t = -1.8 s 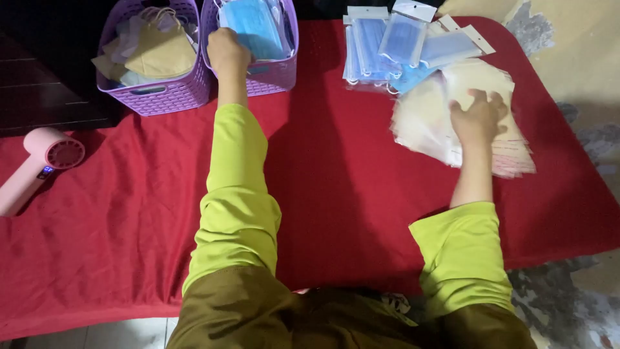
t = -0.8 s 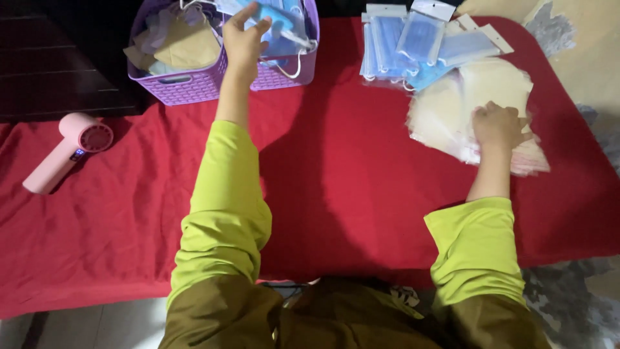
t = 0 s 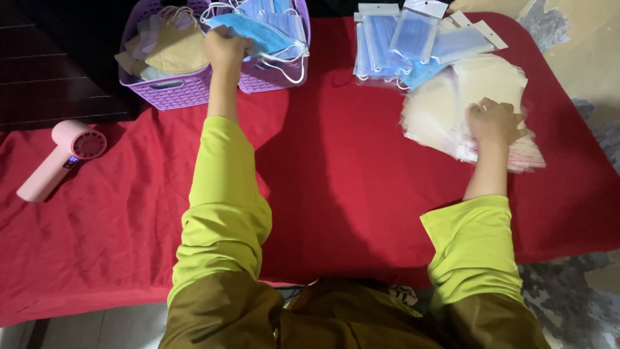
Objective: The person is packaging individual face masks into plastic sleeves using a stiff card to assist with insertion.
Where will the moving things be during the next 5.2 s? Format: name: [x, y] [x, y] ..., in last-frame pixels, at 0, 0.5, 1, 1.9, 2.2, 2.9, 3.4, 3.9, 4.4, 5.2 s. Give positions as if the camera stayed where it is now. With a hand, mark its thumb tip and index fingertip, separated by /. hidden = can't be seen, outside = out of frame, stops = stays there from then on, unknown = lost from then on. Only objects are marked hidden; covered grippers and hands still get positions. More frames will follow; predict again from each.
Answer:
bright blue face mask: [252, 33] [253, 32] [262, 30] [315, 155] [312, 158] [312, 158] [312, 158] [312, 158] [310, 151] [314, 153]
clear plastic sleeve with white header: hidden hidden hidden [491, 101] [490, 98] [309, 111] [293, 115] [292, 122] [255, 109] [262, 120]
left hand: [251, 44]/[227, 28] [248, 44]/[237, 45] outside [285, 128]/[278, 112] [282, 130]/[275, 119] [294, 124]/[294, 112] [255, 110]/[295, 113] [296, 127]/[291, 116] [238, 107]/[269, 107] [275, 111]/[309, 113]
right hand: [477, 107]/[478, 106] [475, 107]/[478, 107] [476, 107]/[478, 108] [478, 106]/[487, 110] [480, 105]/[474, 106] [299, 165]/[295, 144] [317, 136]/[328, 102] [325, 122]/[327, 107] [324, 144]/[327, 137] [321, 131]/[326, 125]

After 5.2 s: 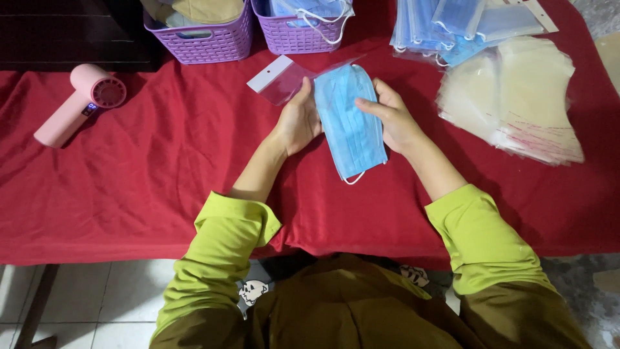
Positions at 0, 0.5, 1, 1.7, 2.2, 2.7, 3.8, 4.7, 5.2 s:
bright blue face mask: [350, 120] [360, 113] [357, 113] [350, 126] [351, 133] [320, 81] [312, 73] [321, 73] [291, 62]
clear plastic sleeve with white header: [291, 83] [293, 77] [294, 80] [308, 79] [314, 89] [266, 61] [293, 67] [299, 68] [282, 60]
left hand: [306, 74]/[340, 80] [302, 74]/[296, 59] [311, 79]/[305, 64] [331, 92]/[325, 62] [331, 106]/[338, 77] [284, 70]/[231, 36] [328, 85]/[311, 67] [311, 65]/[283, 46] [296, 67]/[277, 57]
right hand: [354, 100]/[359, 94] [368, 88]/[372, 74] [364, 89]/[383, 61] [353, 99]/[354, 85] [349, 106]/[342, 103] [362, 100]/[361, 92] [356, 95]/[359, 88] [359, 92]/[365, 86] [372, 86]/[373, 78]

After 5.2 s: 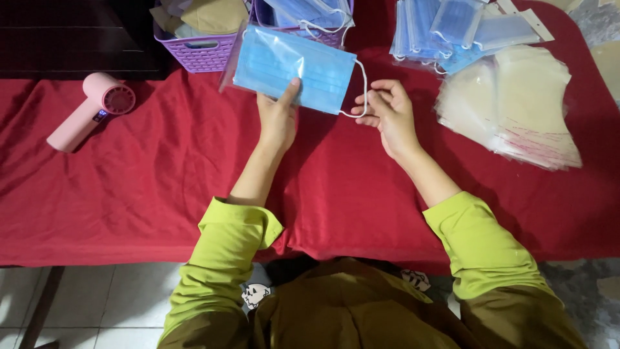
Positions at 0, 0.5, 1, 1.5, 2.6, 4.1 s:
bright blue face mask: [294, 70] [306, 73] [316, 79] [319, 80] [313, 81] [431, 22]
clear plastic sleeve with white header: [286, 68] [296, 70] [305, 75] [308, 76] [305, 78] [431, 21]
left hand: [299, 75]/[280, 65] [316, 84]/[293, 68] [326, 94]/[307, 75] [328, 96]/[312, 79] [353, 112]/[349, 100] outside
right hand: [372, 93]/[373, 85] [359, 101]/[360, 95] [363, 101]/[377, 89] [353, 103]/[350, 98] [349, 108]/[353, 95] [443, 64]/[447, 53]

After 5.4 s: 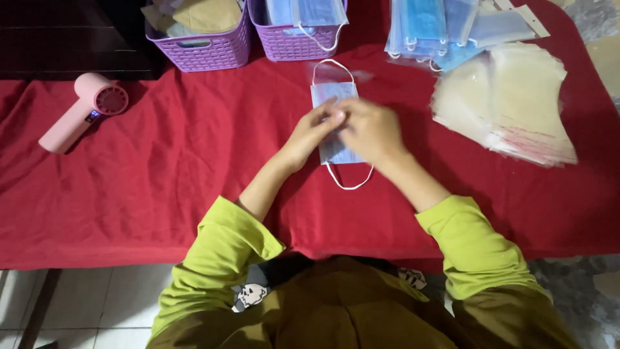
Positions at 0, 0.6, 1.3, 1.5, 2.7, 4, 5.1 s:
pale lavender-blue face mask: [338, 122] [338, 122] [338, 122] [338, 122] [345, 137] [360, 116] [356, 121]
clear plastic sleeve with white header: [339, 87] [293, 68] [265, 74] [241, 70] [298, 78] [261, 80] [283, 91]
left hand: [343, 113]/[343, 114] [313, 100]/[302, 84] [306, 95]/[286, 75] [279, 82]/[262, 68] [311, 101]/[315, 100] [279, 88]/[266, 70] [285, 88]/[282, 70]
right hand: [339, 121]/[338, 118] [336, 113]/[340, 96] [347, 100]/[352, 94] [348, 117]/[367, 103] [339, 126]/[334, 96] [364, 90]/[366, 87] [357, 101]/[365, 93]

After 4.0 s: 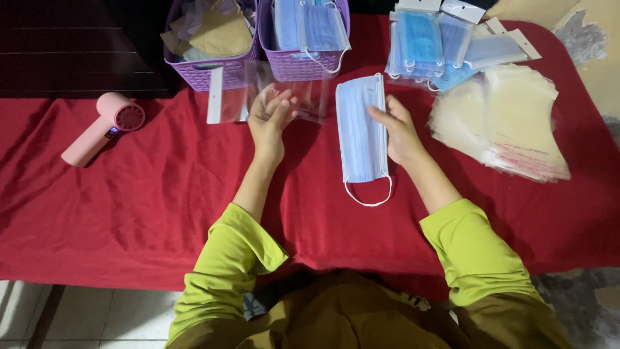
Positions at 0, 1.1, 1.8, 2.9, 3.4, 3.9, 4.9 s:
pale lavender-blue face mask: [362, 129] [359, 133] [346, 144] [344, 150] [338, 139] [319, 105] [316, 102]
clear plastic sleeve with white header: [268, 94] [289, 105] [294, 106] [305, 104] [306, 107] [268, 86] [296, 90]
left hand: [286, 102]/[273, 86] [291, 102]/[289, 85] [299, 107]/[294, 82] [310, 114]/[313, 86] [311, 110]/[313, 84] [285, 94]/[236, 64] [313, 110]/[301, 90]
right hand: [367, 104]/[369, 101] [360, 114]/[368, 106] [348, 121]/[348, 115] [337, 125]/[338, 137] [343, 121]/[338, 124] [348, 126]/[348, 113] [350, 114]/[342, 117]

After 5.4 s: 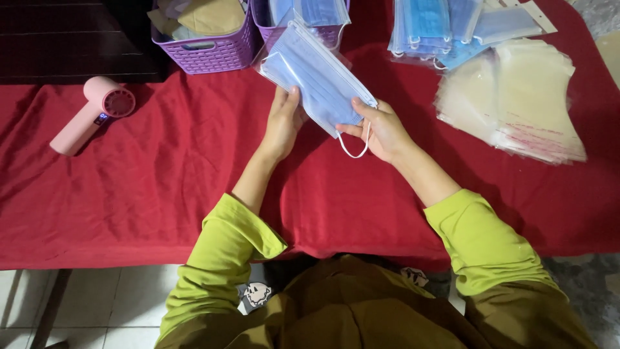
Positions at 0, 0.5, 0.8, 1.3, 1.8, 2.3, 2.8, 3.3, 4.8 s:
pale lavender-blue face mask: [318, 80] [314, 86] [316, 84] [282, 67] [295, 74] [298, 72] [303, 75] [299, 77] [397, 29]
clear plastic sleeve with white header: [303, 68] [299, 76] [297, 71] [263, 59] [278, 64] [278, 60] [286, 64] [286, 68] [397, 27]
left hand: [294, 87]/[290, 67] [294, 83]/[286, 73] [318, 94]/[310, 84] [280, 76]/[274, 71] [292, 82]/[286, 76] [298, 87]/[289, 76] [303, 91]/[294, 78] [317, 93]/[306, 78] [333, 115]/[318, 80]
right hand: [352, 96]/[346, 98] [337, 112]/[340, 99] [339, 108]/[343, 96] [354, 96]/[350, 94] [346, 104]/[344, 103] [347, 106]/[352, 102] [343, 103]/[353, 95] [338, 108]/[334, 99] [409, 59]/[420, 51]

